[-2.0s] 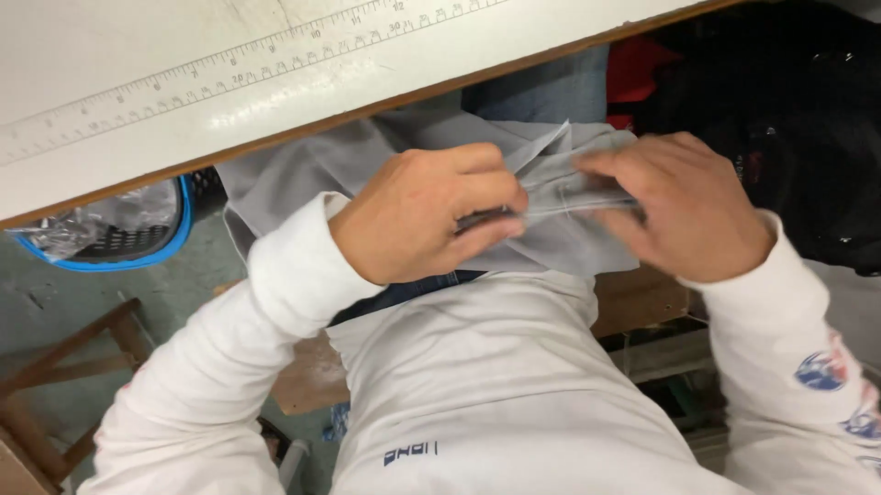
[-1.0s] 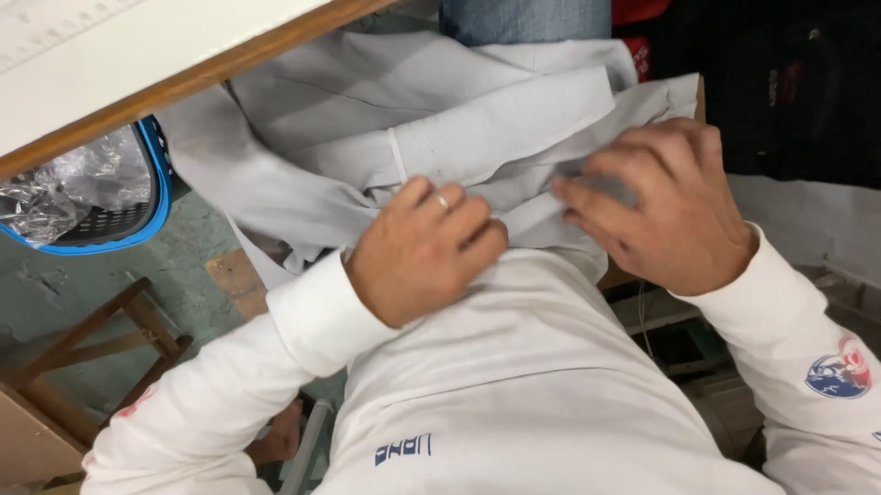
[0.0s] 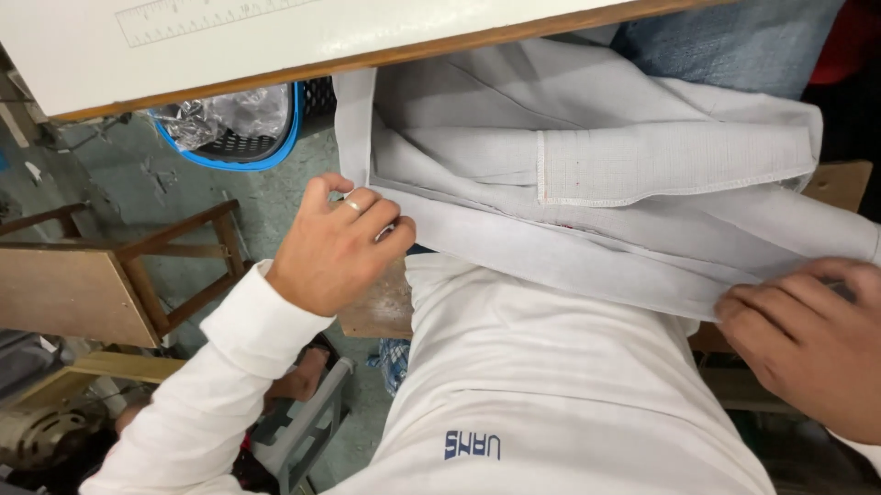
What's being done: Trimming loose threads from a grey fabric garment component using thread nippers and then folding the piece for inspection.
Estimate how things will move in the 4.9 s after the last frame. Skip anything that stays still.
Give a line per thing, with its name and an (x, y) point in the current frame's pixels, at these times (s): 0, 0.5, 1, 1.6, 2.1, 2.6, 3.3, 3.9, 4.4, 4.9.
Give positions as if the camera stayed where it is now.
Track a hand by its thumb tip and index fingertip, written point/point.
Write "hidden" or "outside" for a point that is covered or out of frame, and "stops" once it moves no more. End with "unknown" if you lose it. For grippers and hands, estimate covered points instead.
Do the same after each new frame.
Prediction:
grey fabric garment with red striped trim: (585, 172) (567, 174) (565, 171) (571, 154) (570, 143) (572, 141) (564, 135) (573, 142) (594, 135) (586, 135)
dark thread nippers: hidden hidden hidden hidden hidden hidden hidden (808, 228) (816, 220) (806, 202)
left hand: (366, 209)/(396, 227) (386, 240)/(404, 217) (414, 206)/(406, 193) (525, 217)/(556, 199) (751, 231)/(767, 209) (741, 214)/(740, 206) (724, 210)/(692, 232) (728, 254)/(719, 234) (720, 257)/(711, 234) (725, 225)/(746, 231)
right hand: (719, 304)/(730, 313) (670, 283)/(696, 272) (753, 274)/(733, 255) (775, 294)/(782, 275) (817, 239)/(817, 230) (839, 206)/(865, 231) (784, 206)/(767, 228) (757, 206)/(762, 203) (745, 201)/(751, 180) (752, 165)/(768, 150)

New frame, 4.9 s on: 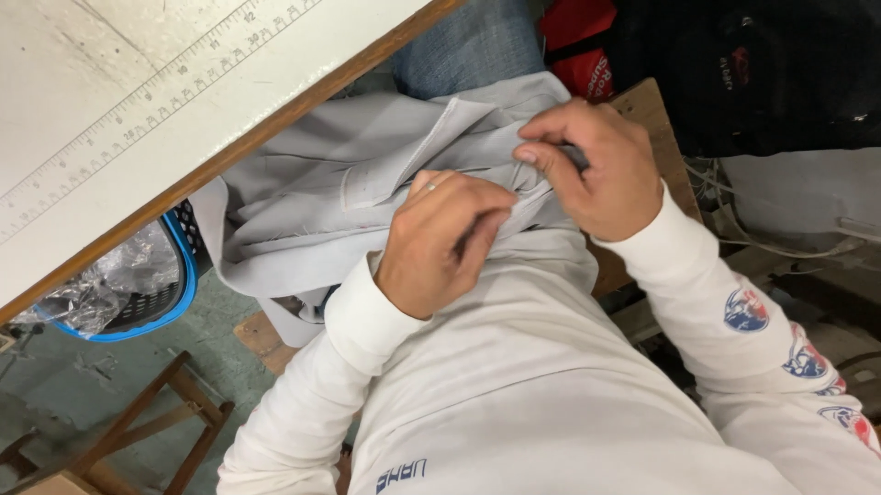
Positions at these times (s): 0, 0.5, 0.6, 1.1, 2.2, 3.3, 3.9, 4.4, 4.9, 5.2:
grey fabric garment with red striped trim: (379, 186) (393, 184) (379, 187) (376, 195) (334, 204) (379, 194) (372, 201) (410, 218) (412, 192) (378, 196)
left hand: (506, 208)/(520, 206) (387, 284)/(370, 245) (333, 271)/(329, 251) (259, 283)/(223, 255) (314, 326)/(301, 317) (307, 281)/(319, 278) (267, 331)/(269, 340) (409, 217)/(396, 195) (377, 154)/(393, 153) (476, 208)/(473, 205)
right hand: (521, 146)/(524, 131) (607, 206)/(607, 198) (664, 191)/(653, 170) (555, 188)/(554, 191) (390, 244)/(383, 223) (567, 206)/(575, 174) (575, 194)/(565, 177) (624, 77)/(608, 79) (531, 179)/(518, 144) (505, 171)/(498, 158)

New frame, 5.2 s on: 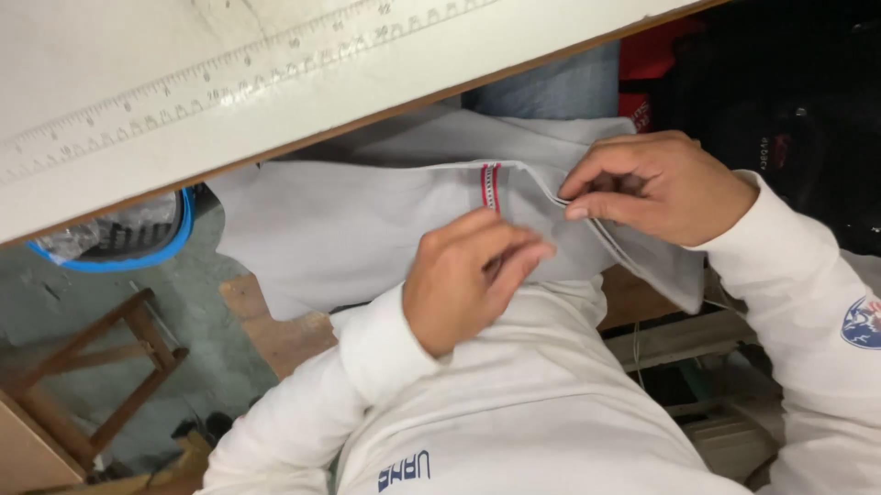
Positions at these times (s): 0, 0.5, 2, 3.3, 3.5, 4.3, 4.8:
grey fabric garment with red striped trim: (434, 206) (438, 203) (421, 202) (412, 198) stops
dark thread nippers: hidden hidden (588, 175) (569, 188) hidden hidden hidden
left hand: (546, 253)/(539, 247) (557, 179)/(556, 187) (533, 214)/(515, 232) (524, 202)/(509, 219) (525, 199)/(511, 211) (534, 159)/(525, 160) (540, 185)/(525, 186)
right hand: (570, 215)/(565, 200) (570, 192)/(573, 173) (551, 157)/(553, 165) (543, 178)/(542, 177) (550, 157)/(528, 163) (576, 197)/(580, 150) (586, 207)/(592, 206)

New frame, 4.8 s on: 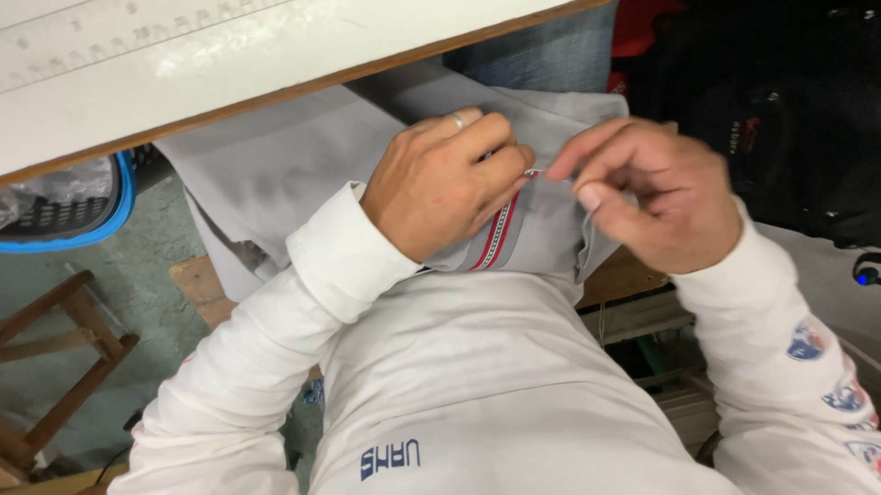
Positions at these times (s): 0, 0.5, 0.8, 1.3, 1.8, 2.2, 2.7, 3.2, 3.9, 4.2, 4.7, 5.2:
grey fabric garment with red striped trim: (385, 172) (400, 155) (388, 154) (382, 160) (389, 177) (398, 176) (388, 178) (412, 192) (431, 197) (422, 192) (419, 177) (432, 174)
left hand: (529, 163)/(512, 163) (539, 180)/(536, 180) (532, 188)/(532, 193) (511, 195)/(500, 187) (506, 193)/(494, 194) (500, 211)/(495, 213) (495, 207)/(487, 219) (497, 193)/(488, 180) (488, 202)/(474, 199) (494, 220)/(469, 216) (494, 207)/(469, 232) (463, 222)/(433, 224)
right hand: (577, 188)/(583, 187) (564, 205)/(581, 175) (571, 225)/(568, 233) (546, 198)/(534, 182) (518, 209)/(511, 193) (522, 206)/(522, 201) (509, 169)/(513, 167) (514, 171)/(525, 183) (612, 174)/(621, 147) (556, 245)/(545, 194) (536, 238)/(533, 235) (611, 201)/(609, 203)

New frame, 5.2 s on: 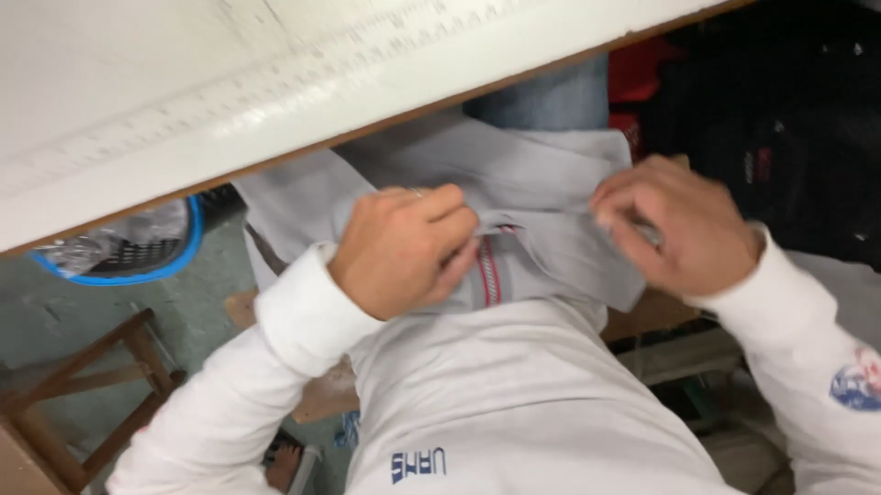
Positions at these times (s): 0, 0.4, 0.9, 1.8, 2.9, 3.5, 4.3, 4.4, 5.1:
grey fabric garment with red striped trim: (447, 199) (446, 208) (411, 207) (414, 204) (406, 206) (409, 205) (412, 204) (419, 201) (415, 197)
dark thread nippers: hidden hidden hidden (542, 229) (513, 239) (521, 206) hidden hidden (568, 232)
left hand: (475, 238)/(449, 240) (332, 213)/(348, 219) (485, 265)/(485, 262) (487, 250)/(456, 278) (470, 250)/(462, 266) (472, 228)/(462, 245) (468, 224)/(445, 224) (458, 225)/(459, 216) (457, 234)/(442, 236)
right hand: (608, 218)/(608, 220) (614, 198)/(585, 197) (531, 257)/(523, 231) (512, 226)/(508, 226) (484, 235)/(476, 221) (488, 207)/(489, 208) (541, 179)/(543, 186) (537, 198)/(538, 200) (526, 231)/(532, 236)

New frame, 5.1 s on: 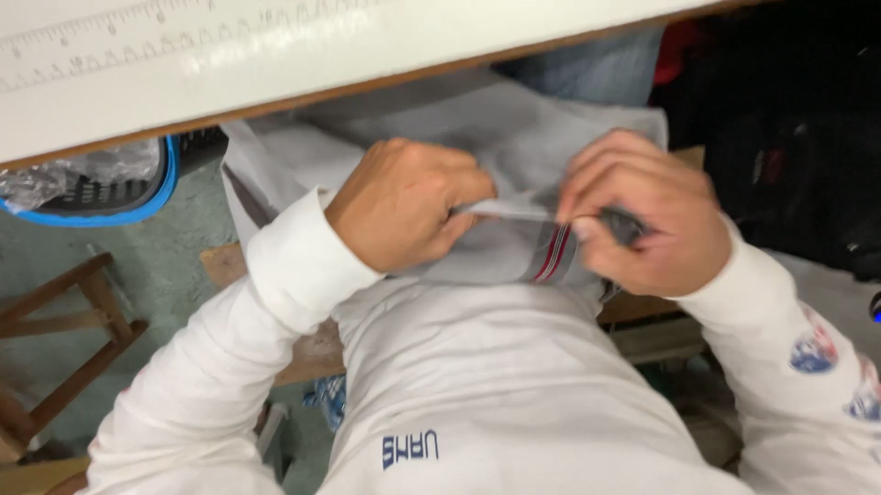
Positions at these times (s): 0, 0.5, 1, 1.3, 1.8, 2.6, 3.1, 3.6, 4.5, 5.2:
grey fabric garment with red striped trim: (447, 165) (440, 166) (445, 159) (431, 169) (429, 167) (444, 176) (473, 189) (431, 188) (427, 181) (421, 175)
dark thread nippers: (619, 224) hidden hidden hidden hidden hidden hidden hidden (581, 216) (573, 213)
left hand: (483, 210)/(468, 211) (475, 217)/(470, 214) (475, 237)/(473, 238) (482, 221)/(478, 215) (484, 213)/(476, 213) (476, 204)/(448, 208) (359, 152)/(381, 121) (364, 253)/(367, 261) (495, 258)/(486, 276) (494, 237)/(486, 256)
right hand: (575, 219)/(574, 223) (535, 222)/(543, 221) (509, 260)/(516, 274) (566, 205)/(562, 191) (545, 218)/(544, 210) (650, 166)/(653, 175) (614, 190)/(616, 178) (569, 260)/(547, 197) (528, 226)/(538, 234) (534, 207)/(542, 213)

